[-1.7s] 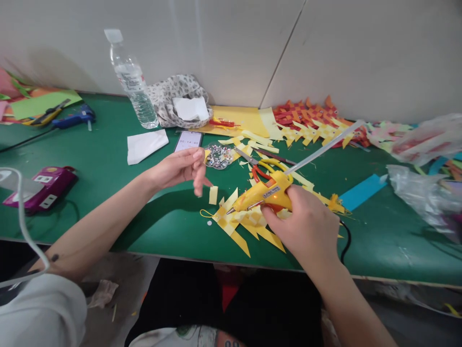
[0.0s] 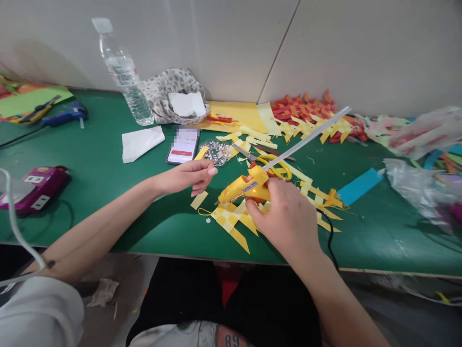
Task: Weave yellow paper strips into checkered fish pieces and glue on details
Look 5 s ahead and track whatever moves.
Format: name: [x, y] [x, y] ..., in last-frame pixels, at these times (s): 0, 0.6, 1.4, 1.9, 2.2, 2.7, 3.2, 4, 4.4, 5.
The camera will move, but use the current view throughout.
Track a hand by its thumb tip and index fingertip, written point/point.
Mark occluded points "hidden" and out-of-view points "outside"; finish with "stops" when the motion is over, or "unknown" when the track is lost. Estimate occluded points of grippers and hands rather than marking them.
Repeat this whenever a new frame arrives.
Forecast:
yellow hot glue gun: [248, 186] [257, 199] [252, 192] [267, 190] [260, 194] [251, 195] stops
left hand: [219, 171]/[203, 179] [206, 145]/[196, 148] [213, 168]/[213, 155] [217, 174]/[210, 166] [219, 174]/[220, 166] [219, 179]/[214, 174] stops
right hand: [253, 195]/[263, 190] [264, 208]/[275, 206] [259, 200]/[268, 200] [271, 201]/[282, 196] [272, 206]/[275, 199] [268, 206]/[264, 196] [267, 205]/[264, 199] [269, 205]/[264, 198] [273, 207]/[263, 199] [273, 205]/[262, 197]

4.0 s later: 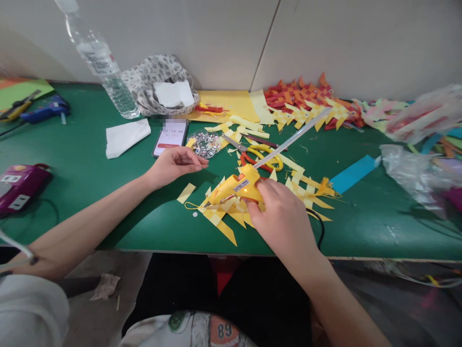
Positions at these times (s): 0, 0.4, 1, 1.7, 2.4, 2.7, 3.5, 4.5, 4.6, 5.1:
yellow hot glue gun: [237, 186] [237, 185] [236, 184] [233, 181] [234, 180] [234, 182] [231, 187] [232, 180] [232, 180] [227, 183]
right hand: [255, 196]/[251, 189] [259, 198]/[249, 190] [259, 196]/[248, 188] [256, 192]/[247, 186] [254, 193]/[250, 184] [253, 195]/[249, 183] [246, 195]/[246, 188] [248, 192]/[247, 180] [249, 192]/[249, 181] [240, 193]/[242, 183]

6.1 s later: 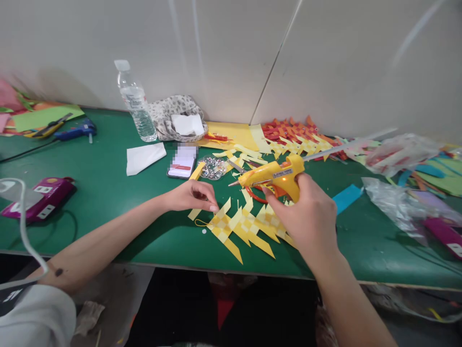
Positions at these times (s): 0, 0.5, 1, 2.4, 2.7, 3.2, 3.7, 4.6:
yellow hot glue gun: [275, 174] [323, 153] [292, 161] [294, 166] stops
woven yellow checkered paper fish chain: [254, 226] [254, 226] [254, 226] [254, 226] [254, 226] [254, 226] [279, 228] [277, 228]
left hand: [215, 211]/[218, 209] [213, 195]/[222, 186] [214, 192]/[211, 184] [211, 179]/[218, 158] [203, 165]/[205, 168] [207, 179]/[210, 164] [226, 214]/[209, 220] [220, 216]/[209, 210]
right hand: [266, 188]/[283, 183] [308, 171]/[328, 163] [288, 165]/[297, 167] [236, 174]/[234, 179] [264, 169]/[271, 176] [303, 185]/[313, 196] [295, 198]/[295, 198] [304, 200]/[307, 200]

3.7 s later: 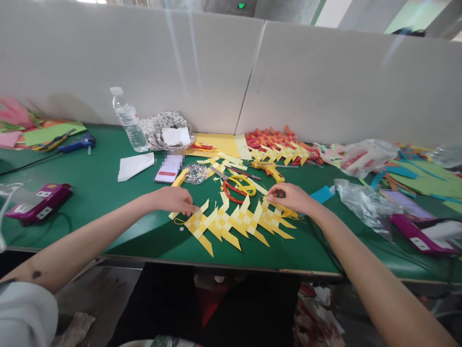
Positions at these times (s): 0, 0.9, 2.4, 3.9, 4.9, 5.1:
woven yellow checkered paper fish chain: [238, 220] [234, 218] [224, 220] [233, 202] [238, 148] [238, 148]
left hand: [200, 211]/[187, 217] [194, 213]/[187, 209] [180, 213]/[174, 208] [191, 191]/[184, 188] [198, 116]/[197, 123] [204, 132]/[203, 136]
right hand: [267, 198]/[269, 198] [271, 199]/[276, 198] [278, 208]/[282, 209] [266, 186]/[272, 194] [267, 121]/[268, 123] [256, 143]/[257, 147]

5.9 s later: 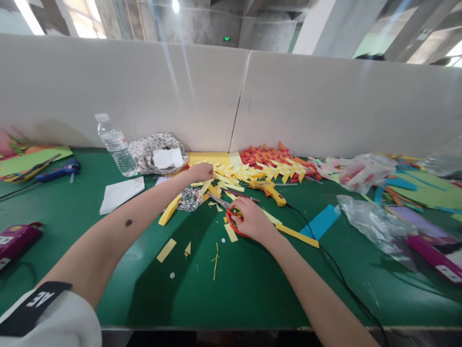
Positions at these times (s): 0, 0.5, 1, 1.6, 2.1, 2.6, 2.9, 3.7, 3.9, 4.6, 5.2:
red and yellow handled scissors: [231, 213] [278, 215] [263, 215] stops
golden yellow paper strip: [170, 210] [170, 210] [171, 205] [196, 199] [198, 199] [191, 190] [182, 183] [196, 189] [199, 194] [199, 196] [197, 197]
pale yellow paper strip: [206, 185] [214, 210] [222, 206] [227, 189] [211, 195] [201, 197] [194, 189] [203, 198] [205, 202] [208, 195] [214, 216]
golden yellow paper strip: hidden hidden hidden hidden hidden hidden [210, 196] [230, 191] [221, 193] [216, 184] [214, 186]
pale yellow paper strip: hidden hidden hidden hidden hidden hidden hidden [212, 195] [217, 191] [211, 207] [214, 214]
left hand: [212, 177]/[212, 175] [216, 196]/[212, 188] [172, 212]/[164, 212] [188, 203]/[186, 196] [206, 218]/[196, 210] [197, 204]/[186, 202] [193, 198]/[182, 196] [199, 205]/[189, 201] [203, 211]/[192, 205] [202, 206]/[204, 207] [198, 203]/[199, 217]
right hand: [237, 216]/[230, 211] [236, 204]/[231, 204] [221, 204]/[223, 205] [226, 185]/[227, 188] [208, 198]/[212, 201] [210, 199]/[211, 199] [218, 206]/[213, 201] [226, 192]/[224, 189] [232, 193]/[228, 186] [213, 207]/[208, 193] [218, 194]/[219, 191]

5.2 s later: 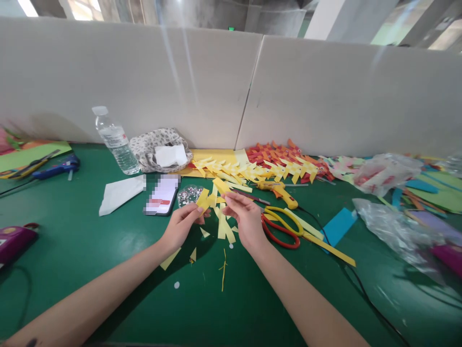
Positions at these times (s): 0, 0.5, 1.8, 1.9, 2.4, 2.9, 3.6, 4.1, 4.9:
golden yellow paper strip: [203, 200] [201, 189] [203, 203] [209, 203] [212, 202] [210, 194] [215, 202] [230, 201] [226, 202]
pale yellow paper strip: [222, 222] [220, 213] [238, 179] [231, 180] [206, 197] [204, 202] [203, 209] [198, 202] [200, 206]
golden yellow paper strip: [221, 188] [191, 184] hidden hidden hidden hidden [212, 216] [200, 188] [213, 219]
left hand: [204, 207]/[205, 221] [198, 202]/[201, 201] [198, 203]/[207, 213] [203, 208]/[212, 218] [206, 210]/[211, 219] [206, 208]/[207, 206] [214, 219]/[212, 212] [205, 206]/[206, 205] [208, 210]/[208, 212]
right hand: [226, 197]/[226, 193] [221, 218]/[221, 200] [246, 190]/[239, 189] [240, 191]/[234, 191] [221, 202]/[218, 208] [211, 214]/[211, 197] [213, 209]/[209, 210] [220, 201]/[220, 202] [215, 208]/[219, 200]

